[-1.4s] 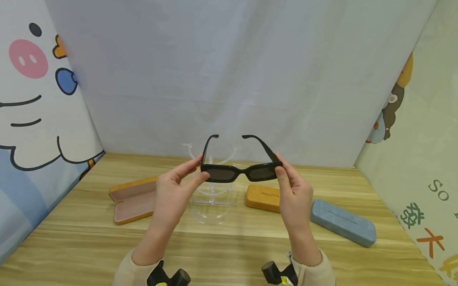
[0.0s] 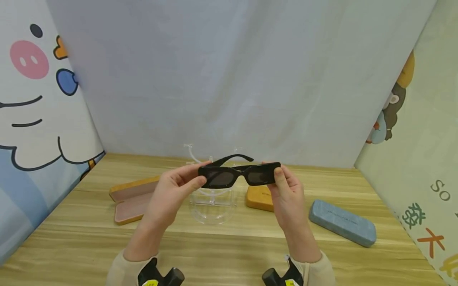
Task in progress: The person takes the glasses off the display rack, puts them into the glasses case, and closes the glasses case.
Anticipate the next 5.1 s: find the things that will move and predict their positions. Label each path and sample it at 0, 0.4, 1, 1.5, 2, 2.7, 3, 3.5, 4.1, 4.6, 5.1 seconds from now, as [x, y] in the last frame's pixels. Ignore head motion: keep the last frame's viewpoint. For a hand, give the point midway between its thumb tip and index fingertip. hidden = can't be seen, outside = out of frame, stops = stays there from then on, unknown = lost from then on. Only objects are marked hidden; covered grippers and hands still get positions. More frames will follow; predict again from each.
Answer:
black sunglasses: [240, 173] [239, 175] [218, 181] [189, 190] [170, 195] [154, 194] [151, 195] [147, 198] [147, 200] stops
left hand: [207, 168] [209, 172] [191, 176] [165, 186] [147, 192] [131, 192] [127, 192] [126, 196] [123, 202] [123, 205] [120, 203]
right hand: [266, 164] [263, 165] [244, 171] [218, 182] [200, 184] [183, 183] [179, 185] [176, 186] [173, 190] [173, 189] [172, 185]

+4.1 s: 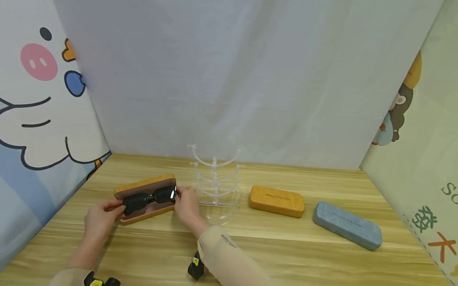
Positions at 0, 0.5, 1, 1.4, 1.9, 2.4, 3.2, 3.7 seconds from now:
left hand: [127, 201] [127, 205] [124, 202] [126, 193] [125, 192] [126, 194] [128, 199] [129, 202]
right hand: [177, 190] [176, 189] [176, 186] [172, 180] [171, 181] [172, 184] [174, 189] [174, 193]

